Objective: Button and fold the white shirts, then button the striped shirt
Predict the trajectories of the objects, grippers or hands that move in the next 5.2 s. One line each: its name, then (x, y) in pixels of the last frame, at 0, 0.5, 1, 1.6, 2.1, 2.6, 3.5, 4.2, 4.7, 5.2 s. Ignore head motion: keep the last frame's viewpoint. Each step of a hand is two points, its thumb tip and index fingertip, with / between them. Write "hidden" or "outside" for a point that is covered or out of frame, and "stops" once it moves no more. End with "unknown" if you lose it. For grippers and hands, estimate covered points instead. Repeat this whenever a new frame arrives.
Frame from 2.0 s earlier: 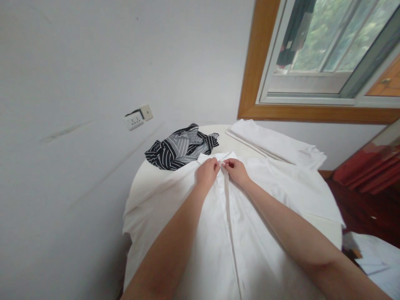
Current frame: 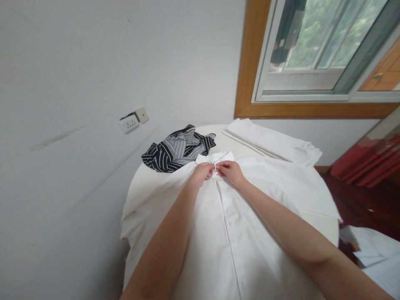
left hand: (217, 165)/(212, 168) (214, 167)/(212, 169) (215, 163)/(214, 171) (213, 163)/(213, 169) (213, 164)/(214, 170) (215, 165)/(215, 169) (214, 165)/(214, 165) (214, 167)/(216, 167) (214, 166)/(214, 168) (206, 166)/(207, 159)
right hand: (216, 166)/(215, 168) (214, 167)/(215, 168) (216, 167)/(216, 170) (217, 166)/(216, 169) (218, 163)/(217, 168) (218, 162)/(218, 167) (218, 167)/(217, 165) (218, 169)/(218, 166) (217, 168)/(217, 167) (225, 163)/(222, 157)

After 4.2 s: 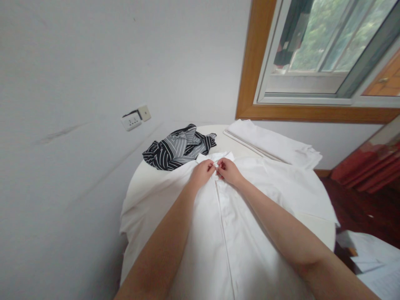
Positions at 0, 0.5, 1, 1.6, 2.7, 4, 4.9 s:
white button-up shirt: (224, 226) (223, 226) (223, 225) (224, 227) (222, 216) stops
left hand: (213, 167)/(215, 167) (213, 166)/(214, 168) (206, 165)/(207, 159) (202, 162)/(202, 160) (210, 173)/(214, 174) (215, 176)/(213, 176) (213, 173)/(211, 177)
right hand: (217, 169)/(217, 166) (217, 168)/(216, 167) (224, 164)/(221, 158) (230, 161)/(228, 159) (226, 163)/(223, 161) (220, 176)/(219, 176) (219, 178)/(217, 176)

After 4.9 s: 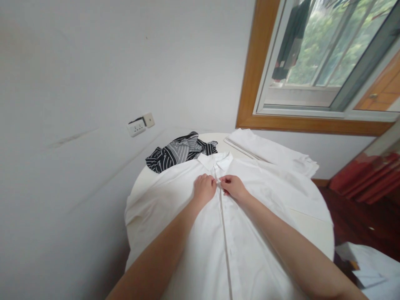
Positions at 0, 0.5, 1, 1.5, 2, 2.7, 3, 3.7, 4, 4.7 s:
right hand: (220, 184)/(219, 182) (220, 184)/(218, 181) (218, 182)/(217, 181) (219, 182)/(217, 183) (219, 183)/(217, 182) (217, 178)/(219, 184) (218, 179)/(218, 182) (219, 177)/(219, 184) (219, 178)/(220, 185) (224, 193)/(221, 187)

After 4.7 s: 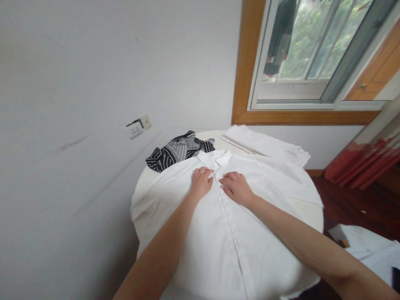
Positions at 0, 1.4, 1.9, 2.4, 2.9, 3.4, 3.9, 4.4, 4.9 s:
left hand: (211, 178)/(213, 171) (219, 202)/(223, 199) (224, 202)/(223, 201) (224, 202)/(221, 201) (221, 198)/(221, 204) (223, 201)/(221, 203) (222, 198)/(221, 204) stops
right hand: (223, 187)/(220, 182) (230, 203)/(229, 204) (231, 199)/(230, 201) (228, 202)/(230, 205) (229, 202)/(230, 202) (229, 202)/(230, 203) (228, 202)/(228, 203) stops

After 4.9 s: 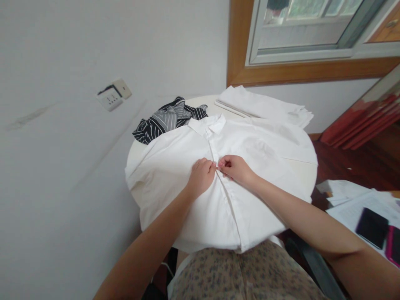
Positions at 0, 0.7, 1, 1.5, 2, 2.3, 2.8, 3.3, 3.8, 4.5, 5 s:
left hand: (214, 164)/(213, 172) (214, 164)/(213, 171) (214, 163)/(215, 171) (214, 162)/(215, 168) (214, 165)/(212, 171) (211, 163)/(210, 163) (216, 166)/(215, 155) (213, 173)/(217, 163) (225, 206)/(228, 205) (226, 205)/(225, 208) (223, 206)/(224, 212)
right hand: (218, 169)/(219, 169) (219, 167)/(220, 169) (218, 162)/(221, 167) (218, 161)/(218, 165) (217, 161)/(219, 167) (221, 157)/(220, 165) (232, 175)/(230, 159) (240, 180)/(234, 172) (234, 209)/(235, 204) (238, 204)/(235, 204) (235, 209)/(231, 208)

